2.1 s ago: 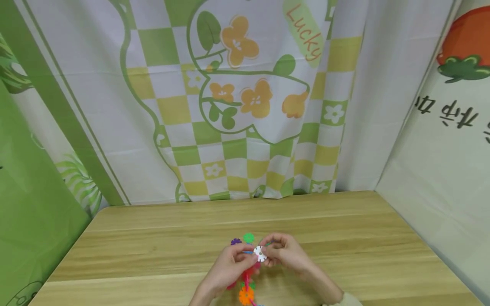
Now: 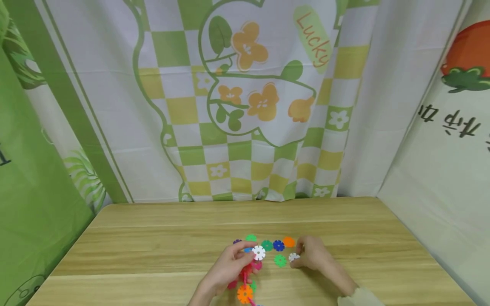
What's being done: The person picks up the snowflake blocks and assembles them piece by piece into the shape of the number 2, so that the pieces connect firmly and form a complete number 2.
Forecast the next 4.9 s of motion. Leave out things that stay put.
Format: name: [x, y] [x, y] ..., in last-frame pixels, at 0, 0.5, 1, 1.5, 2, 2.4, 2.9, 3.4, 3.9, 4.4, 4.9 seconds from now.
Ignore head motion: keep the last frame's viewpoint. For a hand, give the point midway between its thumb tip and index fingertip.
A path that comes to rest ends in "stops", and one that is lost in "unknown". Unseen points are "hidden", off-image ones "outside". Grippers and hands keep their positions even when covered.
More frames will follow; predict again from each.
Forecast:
white snowflake block: [293, 258] [288, 259] [270, 247] [267, 248] [265, 248] [267, 246] [266, 251] [263, 249] stops
right hand: [297, 258] [290, 256] [272, 246] [268, 250] [267, 251] [268, 248] [269, 253] [274, 248] [282, 255] [283, 259] [281, 254]

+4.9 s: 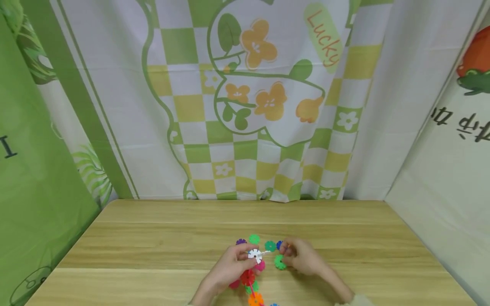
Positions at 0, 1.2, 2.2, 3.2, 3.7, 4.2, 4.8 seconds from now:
multicolored chain of snowflake blocks: [255, 256] [256, 261] [258, 271] [249, 269] stops
white snowflake block: [266, 252] [265, 257] [266, 263] hidden hidden hidden hidden
light green snowflake block: [280, 262] [274, 253] [273, 259] [266, 255] stops
left hand: [262, 252] [267, 255] [271, 263] [265, 255] stops
right hand: [285, 256] [279, 246] [276, 252] [286, 239] [294, 240] [296, 242] [292, 242]

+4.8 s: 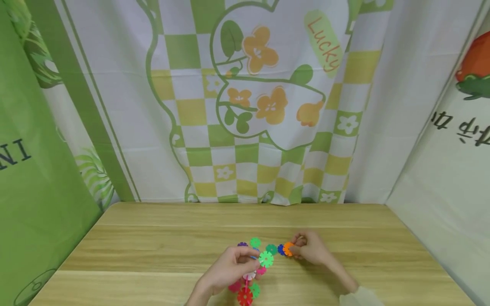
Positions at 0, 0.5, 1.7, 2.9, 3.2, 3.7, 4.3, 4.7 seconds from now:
multicolored chain of snowflake blocks: [250, 275] [249, 273] [251, 273] [255, 284] stops
orange snowflake block: [289, 249] [279, 249] [274, 252] [273, 256] stops
right hand: [293, 245] [284, 246] [278, 250] [278, 253] [282, 244] [286, 242] [287, 249] [288, 246]

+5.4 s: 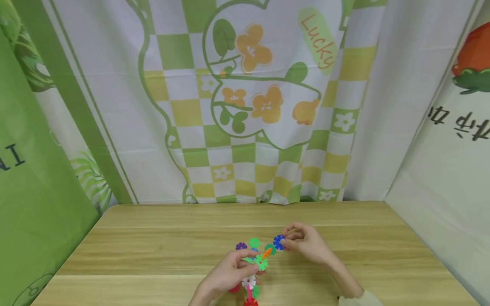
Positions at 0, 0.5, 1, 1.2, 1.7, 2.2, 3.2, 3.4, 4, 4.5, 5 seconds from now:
multicolored chain of snowflake blocks: [249, 281] [250, 281] [249, 280] [249, 278] [253, 283] [249, 299] [245, 300] stops
light green snowflake block: [260, 263] [261, 263] [262, 263] [262, 260] [264, 264] [260, 279] [255, 280] stops
orange snowflake block: [266, 253] [268, 254] [268, 254] [269, 254] [270, 254] [266, 269] hidden hidden hidden hidden hidden
dark blue snowflake block: [279, 242] [276, 246] [277, 246] [277, 246] [276, 247] [270, 259] [264, 258] stops
right hand: [284, 238] [281, 240] [281, 241] [281, 241] [279, 242] [273, 253] [276, 241] [276, 241] [274, 248] stops

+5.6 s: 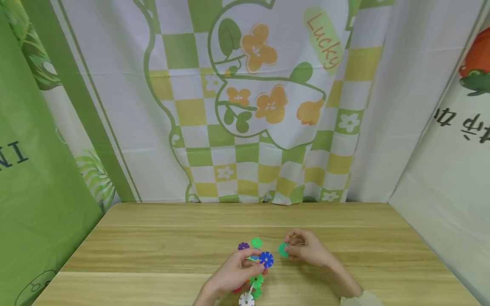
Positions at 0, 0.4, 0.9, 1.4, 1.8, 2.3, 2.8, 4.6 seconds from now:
light green snowflake block: [256, 281] [257, 282] [258, 282] [261, 284] [261, 285] [263, 287] [262, 287] [253, 291]
orange snowflake block: hidden hidden [265, 273] [268, 274] [268, 274] [269, 277] [268, 278] [256, 282]
dark blue snowflake block: [266, 259] [266, 261] [268, 261] [272, 263] [271, 262] [273, 265] [273, 265] [260, 266]
dark green snowflake block: [283, 250] [279, 246] [275, 250] [276, 252] [276, 252] [277, 255] [278, 255] [265, 255]
left hand: [267, 258] [269, 259] [271, 260] [275, 265] [276, 265] [277, 266] [277, 263] [266, 263]

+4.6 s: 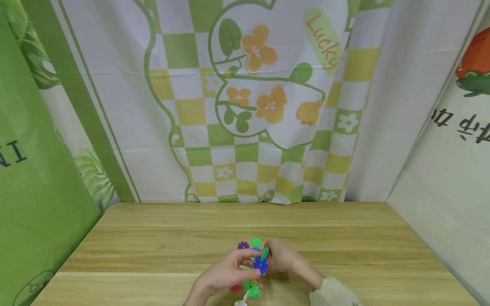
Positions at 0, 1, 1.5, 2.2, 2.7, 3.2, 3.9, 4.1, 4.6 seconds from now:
dark blue snowflake block: [260, 265] [256, 265] [258, 268] [262, 265] [262, 263] [263, 261] [272, 273] [273, 275] [276, 278]
dark green snowflake block: [265, 254] [262, 255] [265, 257] [268, 255] [268, 254] [269, 252] [281, 267] [283, 270] [287, 277]
pink snowflake block: hidden [273, 249] [277, 241] [275, 245] [275, 244] [274, 243] [291, 261] [293, 265] [298, 276]
left hand: [266, 262] [262, 262] [263, 265] [266, 269] [266, 269] [268, 266] [274, 264] [277, 267] [274, 263]

